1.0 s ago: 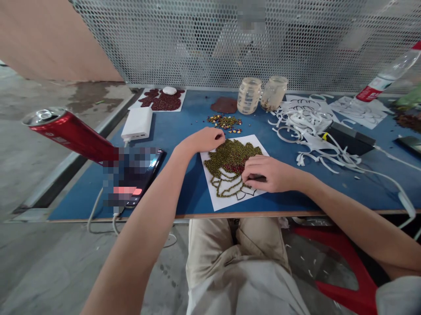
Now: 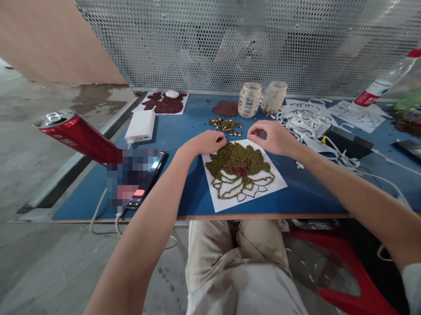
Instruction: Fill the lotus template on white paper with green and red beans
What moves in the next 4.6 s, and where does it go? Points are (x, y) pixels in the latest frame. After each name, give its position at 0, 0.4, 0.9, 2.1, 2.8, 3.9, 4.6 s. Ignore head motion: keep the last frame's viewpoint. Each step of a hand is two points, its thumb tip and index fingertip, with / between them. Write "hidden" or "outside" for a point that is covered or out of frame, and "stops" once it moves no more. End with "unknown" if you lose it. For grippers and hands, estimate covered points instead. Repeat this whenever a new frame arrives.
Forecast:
small green bean: hidden hidden hidden hidden hidden (243, 119) (247, 183)
right hand: (249, 138)/(249, 140) (239, 126)/(239, 127) unknown

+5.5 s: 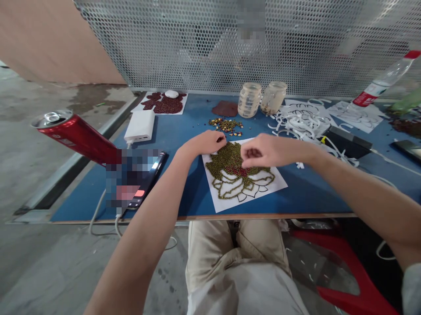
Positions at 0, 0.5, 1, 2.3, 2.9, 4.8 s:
small green bean: hidden hidden (238, 125) (251, 182) hidden hidden
right hand: (244, 165)/(251, 164) (241, 124)/(239, 125) (239, 128)/(239, 130) (253, 183)/(255, 186) (249, 184)/(254, 181) unknown

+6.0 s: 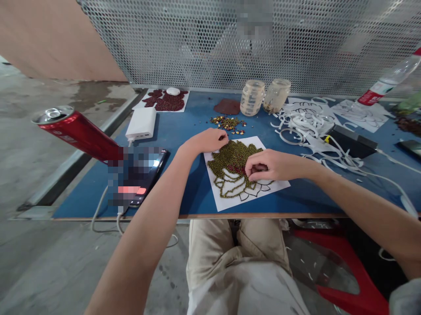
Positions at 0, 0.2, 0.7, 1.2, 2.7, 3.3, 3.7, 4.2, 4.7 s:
small green bean: hidden hidden hidden hidden (241, 122) (251, 185) (252, 182) (249, 182) hidden
right hand: (248, 180)/(252, 180) (249, 186)/(252, 184) (246, 184)/(253, 179) (244, 177)/(251, 172) (241, 127)/(242, 128) (251, 184)/(254, 189) (251, 183)/(256, 184) (248, 184)/(254, 181) (246, 173)/(253, 169)

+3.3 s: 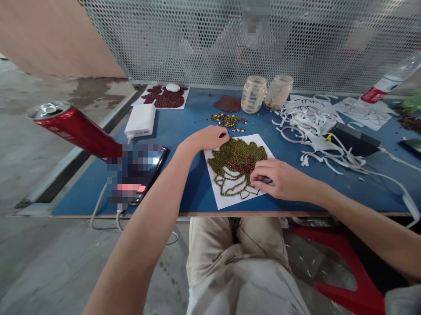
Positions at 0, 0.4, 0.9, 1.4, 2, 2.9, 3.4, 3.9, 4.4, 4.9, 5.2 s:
small green bean: hidden hidden hidden hidden hidden (240, 118) (252, 182) (252, 177) hidden hidden hidden
right hand: (252, 183)/(255, 187) (251, 181)/(257, 182) (249, 182)/(254, 179) (247, 171)/(254, 167) (239, 122)/(238, 123) (241, 124)/(241, 125) (254, 183)/(255, 188) (250, 178)/(254, 177) (247, 186)/(254, 176) (247, 188)/(253, 175) (248, 186)/(252, 172)

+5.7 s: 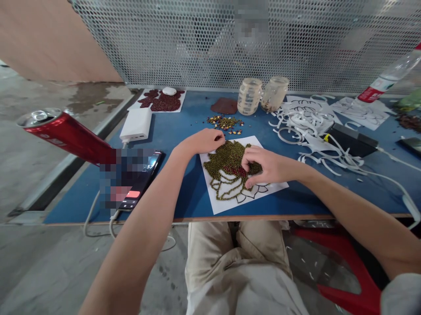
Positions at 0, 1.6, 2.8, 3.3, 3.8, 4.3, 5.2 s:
small green bean: hidden (236, 121) (249, 184) hidden hidden hidden hidden
right hand: (242, 189)/(249, 173) (236, 124)/(237, 126) (249, 185)/(253, 185) (246, 169)/(252, 168) (239, 123)/(238, 124) (236, 124)/(235, 127) (260, 130)/(258, 132)

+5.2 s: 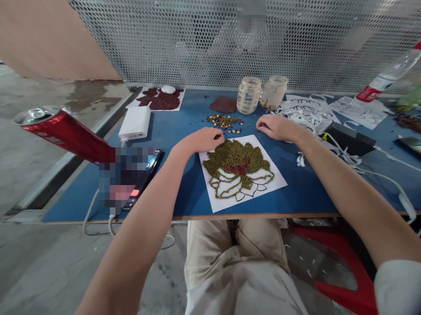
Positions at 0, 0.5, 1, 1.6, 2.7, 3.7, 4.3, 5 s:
small green bean: hidden hidden (241, 120) (253, 141) (260, 137) (248, 181) (247, 182) hidden
right hand: (259, 129)/(257, 131) (242, 117)/(240, 119) (241, 122)/(240, 122) (255, 142)/(257, 143) (262, 142)/(266, 140) (251, 183)/(253, 186) (246, 184)/(251, 182) (262, 130)/(262, 131)

